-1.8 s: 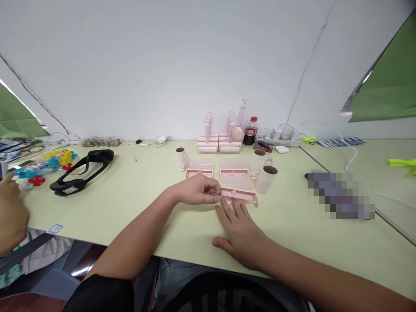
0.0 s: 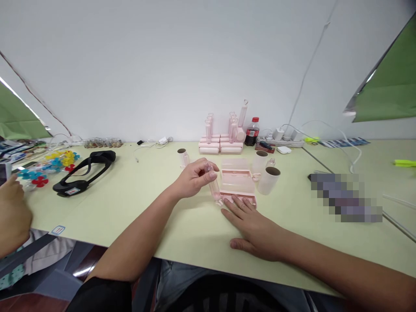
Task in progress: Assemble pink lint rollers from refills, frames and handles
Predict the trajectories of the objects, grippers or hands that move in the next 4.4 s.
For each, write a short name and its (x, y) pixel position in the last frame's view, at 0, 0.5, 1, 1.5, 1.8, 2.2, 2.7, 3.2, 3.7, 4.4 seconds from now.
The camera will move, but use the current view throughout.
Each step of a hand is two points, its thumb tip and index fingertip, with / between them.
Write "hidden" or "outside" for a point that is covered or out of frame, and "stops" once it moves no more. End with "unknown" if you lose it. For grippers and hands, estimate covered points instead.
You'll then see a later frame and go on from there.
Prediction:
clear pink handle tube: (213, 182) (214, 177) (221, 179) (209, 170) (215, 172) (229, 177) (277, 178) (279, 187) stops
pink hook cap: (219, 202) (227, 192) (240, 193) (271, 194) (268, 195) stops
left hand: (217, 173)/(217, 175) (214, 167)/(211, 171) (223, 172)/(224, 179) (205, 156)/(211, 170) (216, 164)/(218, 174) (236, 186)/(228, 185) (232, 181)/(230, 175) (222, 177)/(221, 182) (229, 151)/(230, 154) (240, 107)/(246, 101)
right hand: (229, 245)/(221, 211) (234, 220)/(230, 208) (238, 194)/(240, 209) (264, 195)/(288, 202) (263, 197)/(281, 205) (260, 191)/(259, 187) (277, 167)/(284, 169) (274, 180)/(283, 184) (278, 198)/(275, 185) (290, 186)/(285, 175)

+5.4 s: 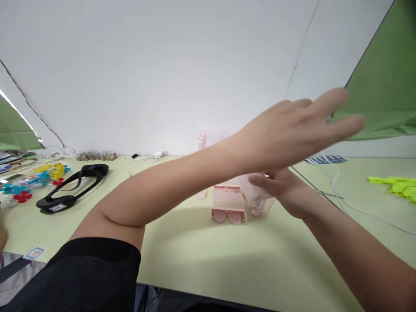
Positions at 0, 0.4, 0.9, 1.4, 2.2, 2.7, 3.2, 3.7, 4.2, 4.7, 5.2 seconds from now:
pink roller frame: hidden (249, 188) (261, 191) (247, 200) (239, 203) (239, 190) (237, 189) (242, 188) (240, 187) (244, 182) (247, 182)
clear pink handle tube: (255, 160) (281, 188) (287, 191) (272, 198) (258, 195) (232, 175) (226, 179) (229, 173) (229, 171) (240, 164) (245, 163)
pink hook cap: hidden (325, 186) (326, 190) (308, 193) (285, 189) (235, 158) (223, 169) (225, 155) (226, 154) (241, 147) (248, 143)
translucent roller cover: hidden (232, 188) (198, 194) (202, 201) hidden hidden hidden hidden hidden (194, 201) (194, 201)
white lint refill roll: hidden (233, 189) (246, 192) (234, 204) (226, 208) (236, 203) (235, 201) (237, 202) (237, 202) (239, 197) (240, 198)
left hand: (314, 126)/(335, 128) (237, 179)/(227, 165) (199, 207)/(202, 188) (201, 212)/(205, 194) (216, 189)/(216, 183) (214, 197)/(216, 184) (218, 210)/(227, 192) (217, 211)/(230, 193) (218, 205)/(226, 192) (222, 200)/(215, 178) (228, 204)/(216, 184)

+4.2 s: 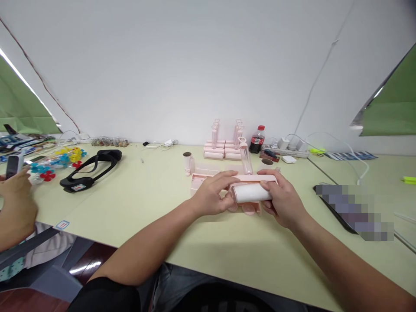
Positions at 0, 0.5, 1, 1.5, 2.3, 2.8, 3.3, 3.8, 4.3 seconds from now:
pink roller frame: (254, 179) (258, 173) (262, 174) (271, 169) (267, 168) (263, 170) (255, 173) stops
clear pink handle tube: (246, 160) (259, 153) (264, 152) (277, 148) (273, 151) (268, 152) (263, 155) stops
pink hook cap: (243, 143) (261, 135) (270, 132) (286, 129) (281, 135) (273, 137) (270, 141) (268, 140) (263, 140)
white lint refill roll: (252, 192) (254, 187) (256, 188) (261, 189) (260, 183) (255, 184) (245, 186) (238, 184) (190, 165)
pink round end cap: (233, 194) (236, 187) (235, 187) (238, 191) (198, 202) (201, 203) (205, 205) (210, 207) (210, 207)
left hand: (231, 194)/(240, 181) (236, 189)/(229, 168) (244, 193)/(230, 174) (244, 196)/(242, 185) (196, 203)/(193, 202) (207, 212)/(203, 214) (240, 187)/(231, 173) (230, 182)/(224, 173) (187, 160)/(185, 153)
right hand: (260, 181)/(258, 175) (265, 177)/(268, 172) (277, 176)/(274, 172) (287, 174)/(282, 170) (282, 170)/(280, 171) (275, 172)/(274, 172) (263, 178)/(264, 175) (259, 182)/(265, 175) (259, 185)/(265, 175)

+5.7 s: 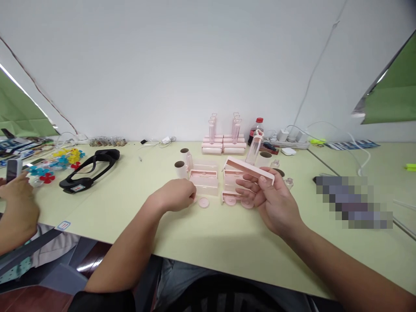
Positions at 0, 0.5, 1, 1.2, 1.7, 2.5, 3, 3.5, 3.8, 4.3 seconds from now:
pink roller frame: (250, 169) (241, 184) (240, 210) (244, 205) (241, 204) (262, 202) (218, 214) (201, 193) (193, 188) (203, 191)
clear pink handle tube: (254, 151) (232, 166) (230, 206) (225, 202) (219, 205) (203, 184) (192, 194) (178, 189) (173, 187) (185, 189)
pink hook cap: (258, 134) (227, 152) hidden hidden hidden hidden hidden hidden hidden hidden
pink round end cap: (194, 198) (197, 207) hidden hidden hidden (196, 207) stops
left hand: (192, 199)/(189, 205) (202, 198)/(196, 205) (232, 213)/(241, 204) (231, 212)/(236, 204) (225, 211)/(233, 205) (218, 197)/(206, 191) (203, 210)/(196, 204) (187, 201)/(187, 202) (178, 195)/(178, 199) (185, 196)/(184, 201)
right hand: (259, 175)/(259, 171) (254, 178)/(248, 173) (248, 192)/(242, 188) (245, 195)/(235, 193) (237, 203)/(235, 222) (243, 209)/(243, 220) (218, 208)/(221, 217) (208, 195)/(207, 187) (215, 229)/(206, 219) (188, 263)/(190, 217)

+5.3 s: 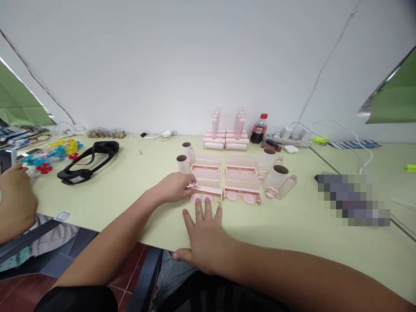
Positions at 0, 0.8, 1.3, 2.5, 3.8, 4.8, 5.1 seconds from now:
pink roller frame: (205, 190) (205, 188) (205, 187) hidden (192, 186) stops
clear pink handle tube: (191, 185) (190, 187) (191, 184) (199, 173) (179, 172) stops
left hand: (190, 190)/(192, 188) (191, 191)/(188, 191) (191, 189)/(186, 190) (200, 155)/(203, 177) (199, 194)/(197, 187) (230, 168)/(223, 173) (232, 175)/(226, 182)
right hand: (168, 255)/(183, 209) (168, 240)/(185, 204) (171, 228)/(187, 197) (213, 197)/(213, 204) (201, 169)/(207, 167) (232, 192)/(224, 189) (269, 164)/(269, 159)

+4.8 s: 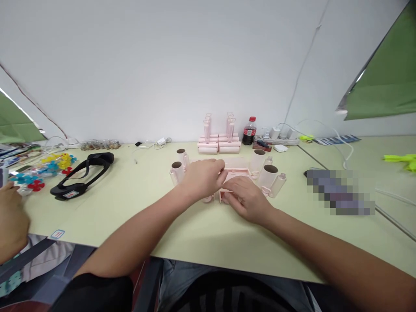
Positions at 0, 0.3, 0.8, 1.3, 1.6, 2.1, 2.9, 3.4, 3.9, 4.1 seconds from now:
pink round end cap: (227, 198) (227, 198) (227, 198) (227, 198) (227, 198) (229, 203) (232, 213) (231, 206) (241, 188) (243, 182)
white lint refill roll: (268, 176) (268, 176) (266, 175) (266, 155) (216, 166) (221, 167) (228, 174) (228, 176) (226, 174) (230, 176)
left hand: (223, 172)/(217, 177) (225, 178)/(221, 185) (223, 177)/(219, 184) (231, 173)/(233, 189) (227, 170)/(221, 170) (228, 175)/(221, 165) (234, 183)/(228, 166) (227, 181)/(229, 164) (226, 179)/(225, 163) (229, 183)/(229, 169)
right hand: (226, 194)/(219, 193) (258, 165)/(259, 160) (264, 173)/(268, 163) (265, 171)/(278, 150) (235, 196)/(232, 197) (231, 207)/(231, 209) (233, 216)/(231, 216) (232, 210)/(236, 211) (239, 197)/(243, 196) (241, 189)/(245, 185)

